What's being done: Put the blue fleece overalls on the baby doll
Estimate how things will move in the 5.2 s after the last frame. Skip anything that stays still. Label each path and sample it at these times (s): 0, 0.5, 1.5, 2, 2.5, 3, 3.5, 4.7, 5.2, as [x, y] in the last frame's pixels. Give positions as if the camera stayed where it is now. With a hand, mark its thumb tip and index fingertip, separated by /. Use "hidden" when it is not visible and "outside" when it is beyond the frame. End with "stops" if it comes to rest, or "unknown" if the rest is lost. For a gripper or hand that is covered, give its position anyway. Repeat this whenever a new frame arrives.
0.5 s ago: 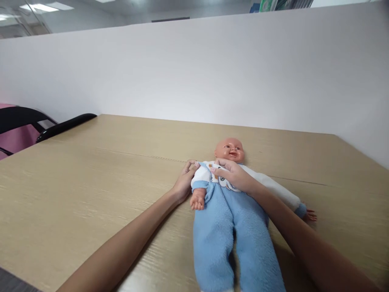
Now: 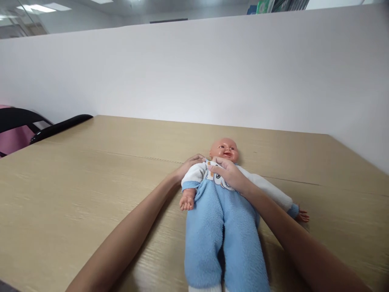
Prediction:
blue fleece overalls: [223, 210] [223, 209] [225, 212] [225, 213] [223, 217] stops
left hand: [208, 163]/[204, 163] [211, 161]/[208, 163] [196, 185]/[193, 184] [216, 169]/[217, 168] [257, 179]/[254, 177] [256, 183]/[255, 171] [252, 173]/[252, 173] [244, 169]/[245, 166] [241, 169]/[244, 163]
right hand: [205, 167]/[213, 171] [212, 163]/[219, 168] [228, 177]/[229, 173] [262, 194]/[261, 180] [292, 201]/[297, 183] [252, 187]/[253, 170] [257, 187]/[251, 187] unknown

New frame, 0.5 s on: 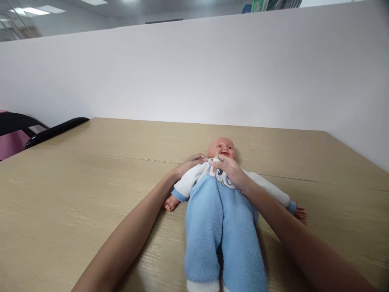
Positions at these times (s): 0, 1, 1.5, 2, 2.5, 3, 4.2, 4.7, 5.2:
blue fleece overalls: [222, 208] [224, 211] [224, 212] [222, 216] [223, 218] [222, 216] stops
left hand: [209, 161]/[207, 163] [194, 185]/[191, 184] [214, 168]/[215, 167] [255, 178]/[252, 176] [254, 182]/[253, 169] [250, 172]/[250, 171] [242, 168]/[243, 164] [239, 168]/[242, 162] [244, 171]/[245, 166]
right hand: [209, 162]/[217, 167] [226, 176]/[227, 172] [260, 193]/[259, 178] [291, 198]/[295, 180] [250, 186]/[251, 169] [255, 185]/[250, 185] unknown

